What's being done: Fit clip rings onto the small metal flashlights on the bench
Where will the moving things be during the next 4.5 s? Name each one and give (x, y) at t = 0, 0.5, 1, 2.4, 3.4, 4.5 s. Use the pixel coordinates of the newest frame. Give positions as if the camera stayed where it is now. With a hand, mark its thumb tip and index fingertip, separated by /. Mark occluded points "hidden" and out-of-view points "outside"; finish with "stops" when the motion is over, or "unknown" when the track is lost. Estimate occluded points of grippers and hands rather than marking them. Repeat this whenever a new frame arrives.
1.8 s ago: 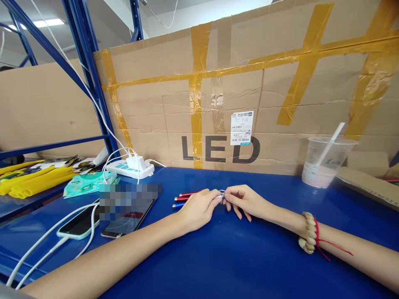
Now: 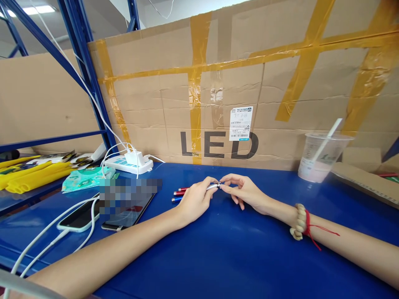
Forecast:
silver mini flashlight: (213, 187) (209, 183) (212, 186) (214, 189) (212, 187) (217, 194)
small metal end cap with ring: (219, 185) hidden hidden hidden (222, 184) (224, 193)
left hand: (215, 187)/(219, 187) (214, 183)/(216, 182) (218, 187)/(218, 183) (222, 188)/(223, 188) (220, 186)/(218, 185) (224, 195)/(217, 199)
right hand: (220, 186)/(218, 183) (217, 196)/(216, 196) (220, 200)/(218, 198) (219, 198)/(216, 196) (225, 181)/(220, 185) (224, 196)/(223, 196)

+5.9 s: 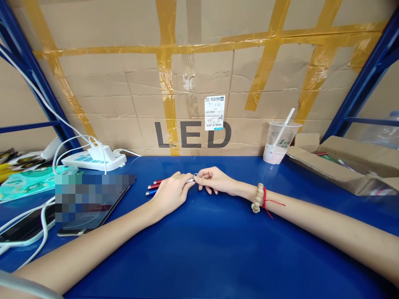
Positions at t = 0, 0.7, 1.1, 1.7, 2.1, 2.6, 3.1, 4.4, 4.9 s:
right hand: (192, 179)/(194, 184) (191, 179)/(191, 179) (191, 180)/(191, 176) (196, 177)/(194, 177) (197, 178)/(198, 180) (195, 186)/(198, 189) (192, 182)/(199, 185) (191, 185)/(203, 193) (188, 175)/(197, 190)

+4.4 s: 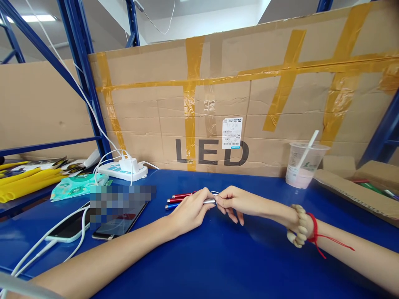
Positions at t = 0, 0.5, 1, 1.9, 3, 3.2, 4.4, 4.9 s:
silver mini flashlight: (209, 201) (206, 196) (206, 195) (207, 200) (207, 196) (207, 195) (215, 209) (213, 199)
small metal end cap with ring: (216, 201) (212, 195) (211, 194) (215, 200) (215, 196) (215, 194) (221, 210) (218, 199)
left hand: (212, 203)/(211, 204) (209, 197)/(213, 197) (207, 196)/(209, 196) (212, 202)/(206, 203) (213, 199)/(214, 198) (214, 198)/(216, 199) (217, 210)/(219, 211) (213, 201)/(217, 203)
right hand: (211, 202)/(223, 212) (209, 192)/(217, 208) (211, 196)/(211, 194) (218, 195)/(217, 199) (214, 196)/(219, 205) (213, 195)/(218, 202) (217, 206)/(227, 210) (217, 197)/(228, 203)

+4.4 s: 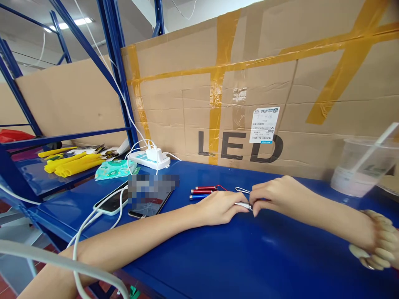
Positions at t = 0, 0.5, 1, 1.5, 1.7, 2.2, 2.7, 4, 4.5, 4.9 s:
silver mini flashlight: (243, 205) (242, 195) (240, 193) (240, 196) (242, 201) (245, 206) (247, 205) stops
small metal end cap with ring: (251, 208) (248, 196) (246, 193) (246, 196) (249, 202) (249, 204) (251, 203) (256, 205) stops
left hand: (247, 207)/(248, 209) (242, 198)/(246, 200) (242, 195)/(245, 195) (241, 200)/(244, 199) (242, 204)/(242, 202) (245, 207)/(244, 209) (248, 208)/(248, 206) (253, 203)/(258, 208) (253, 204)/(258, 208) (253, 207)/(255, 208)
right hand: (247, 203)/(258, 209) (248, 194)/(260, 202) (251, 191)/(257, 199) (248, 193)/(259, 207) (249, 195)/(256, 208) (253, 201)/(261, 217) (249, 202)/(259, 222) (259, 202)/(261, 211) (260, 205)/(261, 208) (259, 206)/(261, 204)

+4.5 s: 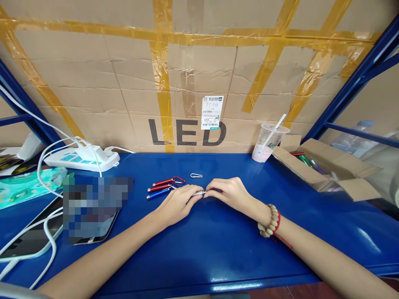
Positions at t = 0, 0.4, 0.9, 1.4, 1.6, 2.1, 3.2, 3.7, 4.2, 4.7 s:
silver mini flashlight: (199, 193) (198, 194) (198, 194) (197, 194) (196, 195) (198, 191) (201, 201) (201, 192) (199, 191) (210, 205)
small metal end cap with ring: (204, 193) (204, 193) (205, 193) (207, 188) (205, 191) (203, 191) (205, 199) (205, 191) (204, 192) (218, 215)
left hand: (201, 194)/(205, 195) (201, 196)/(203, 195) (202, 196)/(203, 194) (203, 195)/(201, 192) (203, 196)/(201, 192) (201, 194)/(201, 189) (202, 202)/(202, 198) (199, 194)/(202, 191) (199, 193)/(203, 190) (208, 203)/(207, 204)
right hand: (206, 194)/(208, 193) (205, 195)/(207, 191) (205, 196)/(208, 193) (209, 190)/(209, 190) (209, 189)/(207, 190) (206, 191)/(206, 191) (205, 199)/(214, 212) (204, 194)/(208, 197) (209, 191)/(206, 191) (210, 192)/(207, 195)

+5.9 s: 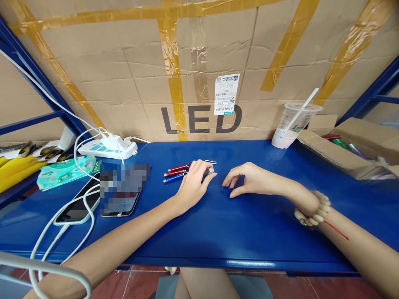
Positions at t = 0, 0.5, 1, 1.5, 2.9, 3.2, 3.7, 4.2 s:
silver mini flashlight: (210, 170) (211, 171) (212, 172) (212, 173) (211, 178) stops
small metal end cap with ring: hidden hidden hidden (230, 187) hidden (223, 170) (222, 172) (221, 174)
left hand: (215, 172)/(212, 173) (216, 174)/(213, 173) (216, 175)/(215, 175) (217, 175)/(214, 176) (220, 178)/(215, 181) (220, 179)/(217, 181) stops
right hand: (230, 197)/(224, 187) (230, 193)/(227, 183) (229, 192)/(227, 182) (227, 196)/(227, 187) (227, 171)/(222, 168) (226, 173)/(223, 168) (227, 171)/(220, 168) (228, 174)/(223, 173)

